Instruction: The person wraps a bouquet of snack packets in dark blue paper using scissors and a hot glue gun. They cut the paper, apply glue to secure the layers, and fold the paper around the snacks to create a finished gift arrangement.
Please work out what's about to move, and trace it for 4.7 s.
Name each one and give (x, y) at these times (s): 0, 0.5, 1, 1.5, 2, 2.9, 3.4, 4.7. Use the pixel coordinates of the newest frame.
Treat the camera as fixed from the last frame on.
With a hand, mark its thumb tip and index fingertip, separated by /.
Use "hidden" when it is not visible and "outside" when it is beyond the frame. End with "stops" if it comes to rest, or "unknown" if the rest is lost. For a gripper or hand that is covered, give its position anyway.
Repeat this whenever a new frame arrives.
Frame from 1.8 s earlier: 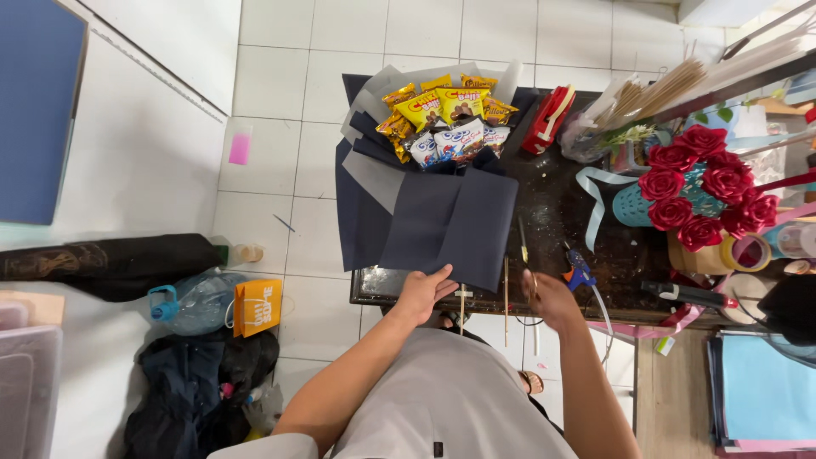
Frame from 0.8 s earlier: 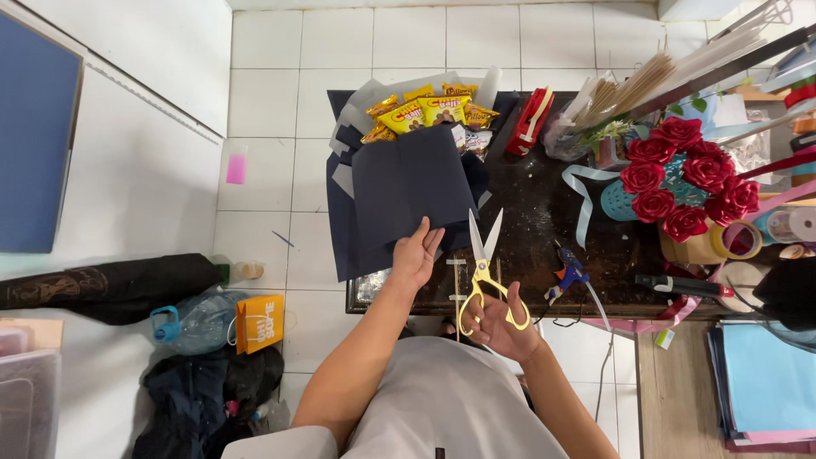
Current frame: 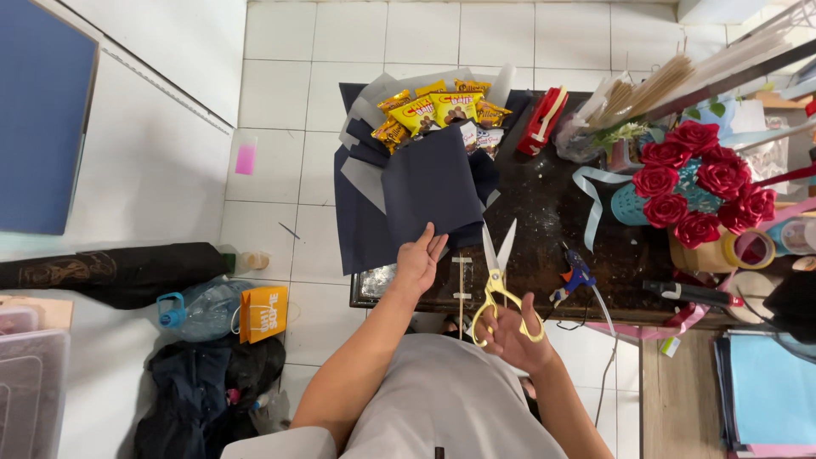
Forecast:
gold-handled scissors: (496, 279) (496, 266) (497, 275) (500, 277) (546, 233) (522, 230) stops
dark blue paper sheet: (431, 187) (441, 194) (445, 208) (455, 219) (436, 284) (433, 243) (414, 288) (464, 259)
left hand: (430, 224)/(435, 229) (437, 228)/(441, 234) (436, 244)/(437, 265) (444, 259)/(448, 274) (422, 274)/(409, 256) (417, 233)/(407, 249) (437, 282)/(432, 274) (461, 213)/(462, 220)
right hand: (536, 293)/(495, 325) (534, 274)/(490, 303) (533, 288)/(508, 318) (536, 287)/(509, 314) (517, 245)/(524, 263) (491, 241)/(495, 243) (516, 259)/(477, 212) (478, 242)/(482, 215)

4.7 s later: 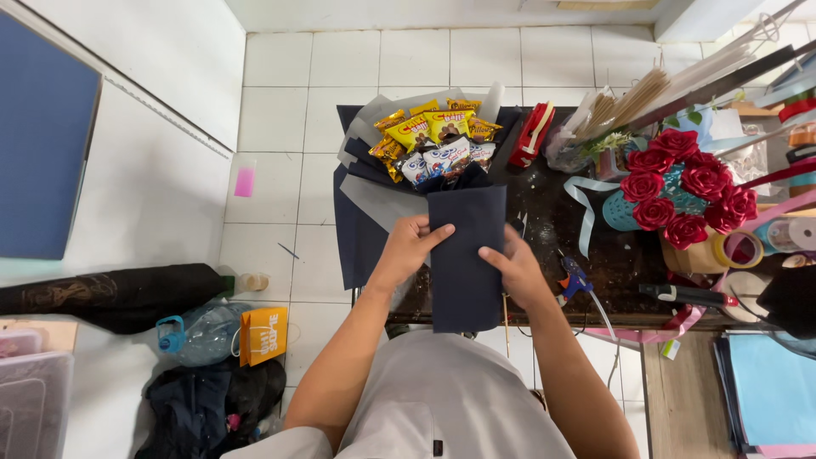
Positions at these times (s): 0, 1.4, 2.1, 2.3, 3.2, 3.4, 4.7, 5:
gold-handled scissors: (523, 229) (513, 253) (533, 248) (499, 268) (465, 252) (468, 257) (504, 253) (518, 191)
dark blue paper rectangle: hidden hidden (413, 210) (395, 178) (393, 173) (392, 177) (457, 233) (447, 250)
left hand: (460, 221)/(461, 228) (423, 251)/(421, 268) (387, 208)/(397, 199) (368, 182)/(370, 177) (361, 179)/(361, 163) (359, 184)/(364, 170) (423, 226)/(434, 234) (413, 240)/(424, 245)
right hand: (478, 249)/(480, 224) (497, 279)/(488, 264) (526, 266)/(519, 283) (524, 311)/(490, 309) (517, 261)/(479, 303) (515, 270)/(491, 306) (530, 253)/(506, 284) (545, 203)/(519, 230)

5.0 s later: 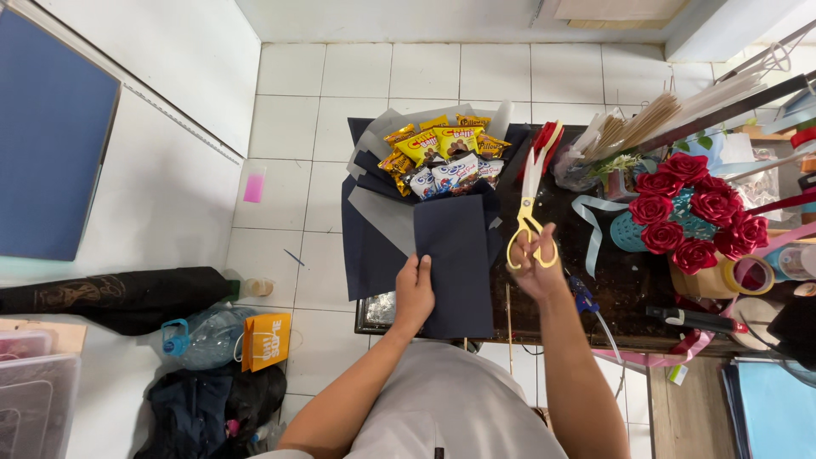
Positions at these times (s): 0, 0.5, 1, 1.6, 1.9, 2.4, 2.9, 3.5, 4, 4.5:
gold-handled scissors: (527, 210) (522, 259) (516, 271) (507, 286) stops
dark blue paper sheet: (469, 265) (469, 265) (469, 265) (461, 266) (431, 240) (398, 267) (382, 267) (378, 257) (385, 250) (390, 250)
dark blue paper rectangle: (454, 265) (430, 276) (508, 259) (532, 234) stops
left hand: (421, 255)/(431, 260) (403, 267)/(413, 272) (463, 264)/(460, 271) (449, 271)/(442, 262) (416, 271)/(413, 269) (410, 301)/(412, 277) (415, 302)/(410, 274) (412, 273)/(417, 250) (417, 267)/(417, 242) (413, 263)/(412, 237)
right hand: (553, 223)/(527, 249) (503, 280)/(518, 292) (506, 265)/(518, 258) (530, 261)/(546, 251) (452, 288)/(456, 288) (440, 294)/(450, 290) (431, 313)/(422, 289) (434, 310)/(424, 284) (436, 306)/(426, 279) (434, 306)/(430, 289)

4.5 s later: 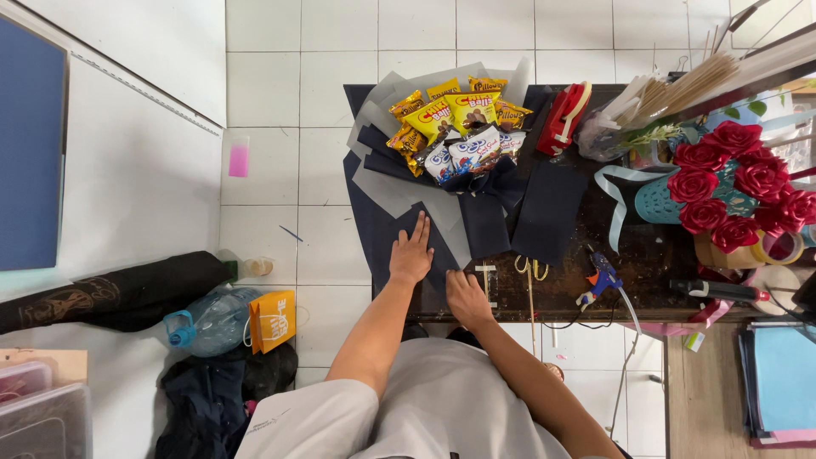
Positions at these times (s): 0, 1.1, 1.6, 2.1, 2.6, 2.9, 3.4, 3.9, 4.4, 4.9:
blue hot glue gun: (602, 274) (584, 268) (471, 256) (493, 275) (618, 277) stops
dark blue paper sheet: (421, 252) (439, 250) (436, 250) (434, 249) (435, 251) (435, 249) (432, 248) (428, 257) (432, 257) (435, 262)
left hand: (430, 247)/(427, 219) (456, 280)/(427, 217) (456, 282)/(428, 219) (455, 284)/(429, 218) (457, 284)/(428, 218) (457, 285)/(429, 219) (456, 285)/(429, 220) (427, 244)/(430, 220) (431, 244)/(430, 220) (435, 250)/(426, 222)
right hand: (453, 289)/(447, 272) (560, 286)/(571, 283) (459, 262)/(473, 272) (479, 283)/(497, 295) (588, 276)/(602, 299) (475, 280)/(481, 276) (460, 285)/(464, 283) (447, 288)/(450, 286) (444, 307)/(441, 281) (441, 270)/(451, 253)

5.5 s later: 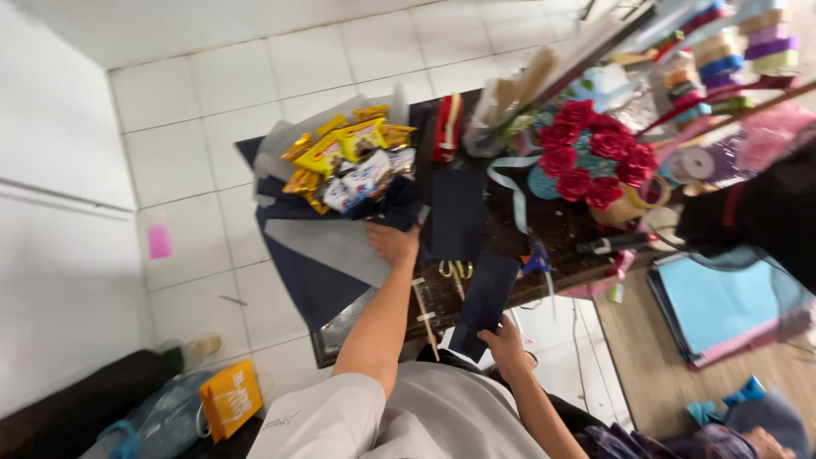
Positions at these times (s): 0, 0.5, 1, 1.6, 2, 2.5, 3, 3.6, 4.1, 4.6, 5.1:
snack packet bouquet: (354, 172) (348, 222) (355, 260) (360, 265) (360, 265) (383, 215) (390, 237) (379, 241) (396, 233) (401, 230) (393, 223)
dark blue paper sheet: (485, 303) (473, 256) (433, 242) (436, 247) (439, 248) (366, 210) (328, 263) (331, 277) (339, 257) (339, 248) (339, 248)
left hand: (419, 225)/(365, 224) (398, 281)/(349, 271) (394, 330)/(352, 313) (393, 338)/(355, 316) (395, 336)/(354, 316) (409, 309)/(406, 294) (395, 312)/(410, 310) (375, 285)/(360, 277) (391, 276)/(362, 256) (391, 278)/(365, 252) (389, 269)/(361, 249)
right hand: (478, 333)/(490, 316) (451, 281)/(464, 258) (406, 279)/(411, 257) (417, 272)/(420, 257) (427, 265)/(424, 260) (406, 254)/(387, 235) (365, 300)/(359, 284) (404, 290)/(389, 291) (430, 306)/(437, 303) (429, 301)/(437, 303) (465, 278)/(472, 282)

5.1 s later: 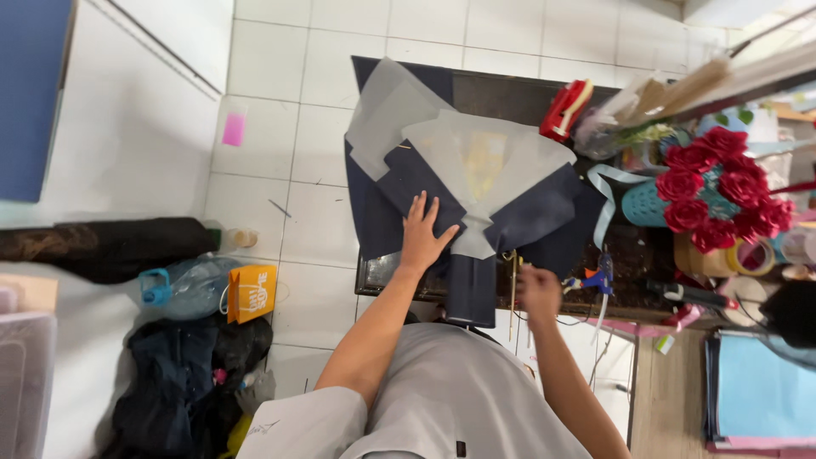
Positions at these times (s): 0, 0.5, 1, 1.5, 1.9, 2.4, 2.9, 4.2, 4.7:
blue hot glue gun: (599, 275) (596, 275) (625, 220) (493, 111) (424, 146) (423, 147) (427, 152) (503, 186) (453, 142)
left hand: (459, 227)/(438, 198) (451, 218)/(432, 199) (450, 215)/(428, 197) (448, 215)/(422, 192) (447, 215)/(416, 191) (447, 213)/(414, 189) (449, 213)/(415, 189) (429, 190)/(416, 178) (398, 177)/(395, 170)
right hand: (524, 265)/(527, 272) (576, 277)/(591, 295) (595, 231)/(605, 219) (482, 126)/(484, 132) (416, 158)/(436, 164) (415, 163)/(432, 173) (417, 168)/(443, 175) (494, 190)/(495, 209) (448, 150)/(451, 166)

